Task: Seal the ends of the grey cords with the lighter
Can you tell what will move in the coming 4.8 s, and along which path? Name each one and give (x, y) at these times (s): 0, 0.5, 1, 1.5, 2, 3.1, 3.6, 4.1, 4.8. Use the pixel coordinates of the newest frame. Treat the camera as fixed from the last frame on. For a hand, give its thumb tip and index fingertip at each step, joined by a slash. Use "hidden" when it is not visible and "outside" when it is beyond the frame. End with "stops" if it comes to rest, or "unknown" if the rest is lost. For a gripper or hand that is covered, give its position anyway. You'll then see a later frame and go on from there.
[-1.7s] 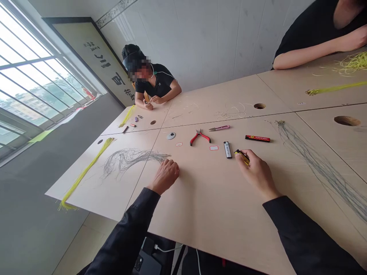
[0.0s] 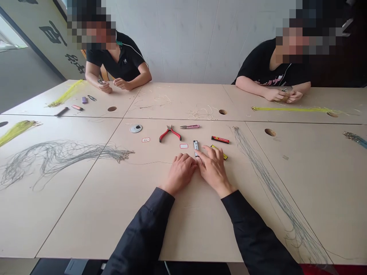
white lighter: (196, 147) (196, 147) (196, 147) (196, 147) (196, 147) (206, 159) stops
left hand: (194, 164)/(194, 168) (194, 159)/(195, 161) (194, 158)/(196, 161) (195, 157)/(192, 163) (195, 158)/(193, 163) (190, 151)/(189, 155) (197, 156)/(196, 161) (199, 161)/(198, 162) (197, 163)/(197, 165)
right hand: (202, 157)/(196, 150) (199, 156)/(197, 159) (197, 158)/(196, 162) (197, 160)/(194, 163) (197, 161)/(197, 164) (206, 152)/(201, 153) (197, 157)/(197, 162) unknown

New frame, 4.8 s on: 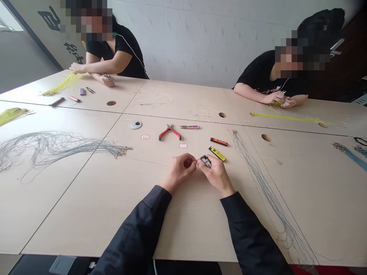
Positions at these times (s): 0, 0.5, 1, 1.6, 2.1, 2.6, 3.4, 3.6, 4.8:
right hand: (198, 161)/(199, 166) (198, 161)/(199, 165) (198, 161)/(198, 165) (205, 154)/(201, 164) (202, 156)/(204, 172) (202, 158)/(205, 172) (199, 160)/(200, 164) stops

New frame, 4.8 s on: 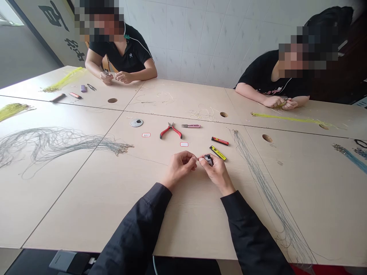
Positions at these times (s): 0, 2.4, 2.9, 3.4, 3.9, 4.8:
white lighter: (208, 160) hidden (202, 152) (202, 154) (201, 154) (199, 156)
grey cord: hidden hidden hidden (57, 152) (53, 162) (100, 159)
left hand: (197, 158)/(196, 162) (184, 160)/(190, 159) (102, 168)/(112, 158) (104, 169)/(115, 164) (103, 175)/(107, 173) (169, 164)/(169, 165)

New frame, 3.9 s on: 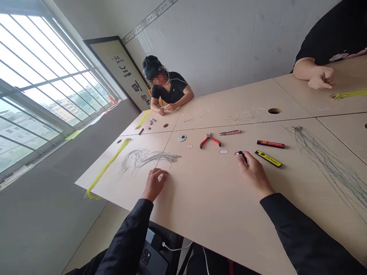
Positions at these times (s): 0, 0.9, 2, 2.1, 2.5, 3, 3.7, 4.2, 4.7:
grey cord: (143, 165) (162, 162) (188, 161) stops
left hand: (165, 174)/(167, 173) (208, 166)/(207, 167) (232, 155)/(231, 161) (232, 155)/(231, 160) (233, 156)/(232, 161) (233, 154)/(233, 160) (232, 155)/(235, 154) (231, 154)/(230, 159) (232, 154)/(231, 158)
right hand: (237, 154)/(235, 157) (229, 160)/(229, 160) (234, 156)/(236, 157) (234, 156)/(235, 157) (234, 156)/(235, 158) (236, 155)/(237, 157) (234, 156)/(236, 159) stops

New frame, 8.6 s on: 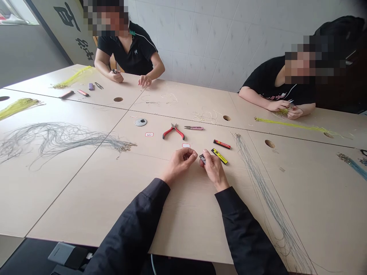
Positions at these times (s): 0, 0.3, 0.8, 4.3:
white lighter: (203, 159) (201, 160) (202, 160) (251, 132)
grey cord: (150, 157) (150, 156) (149, 157) (269, 187)
left hand: (198, 154)/(195, 159) (198, 155)/(196, 161) (198, 155)/(196, 160) (191, 156)/(197, 156)
right hand: (204, 150)/(204, 167) (202, 151)/(205, 167) (203, 152)/(204, 166) (243, 133)/(246, 138)

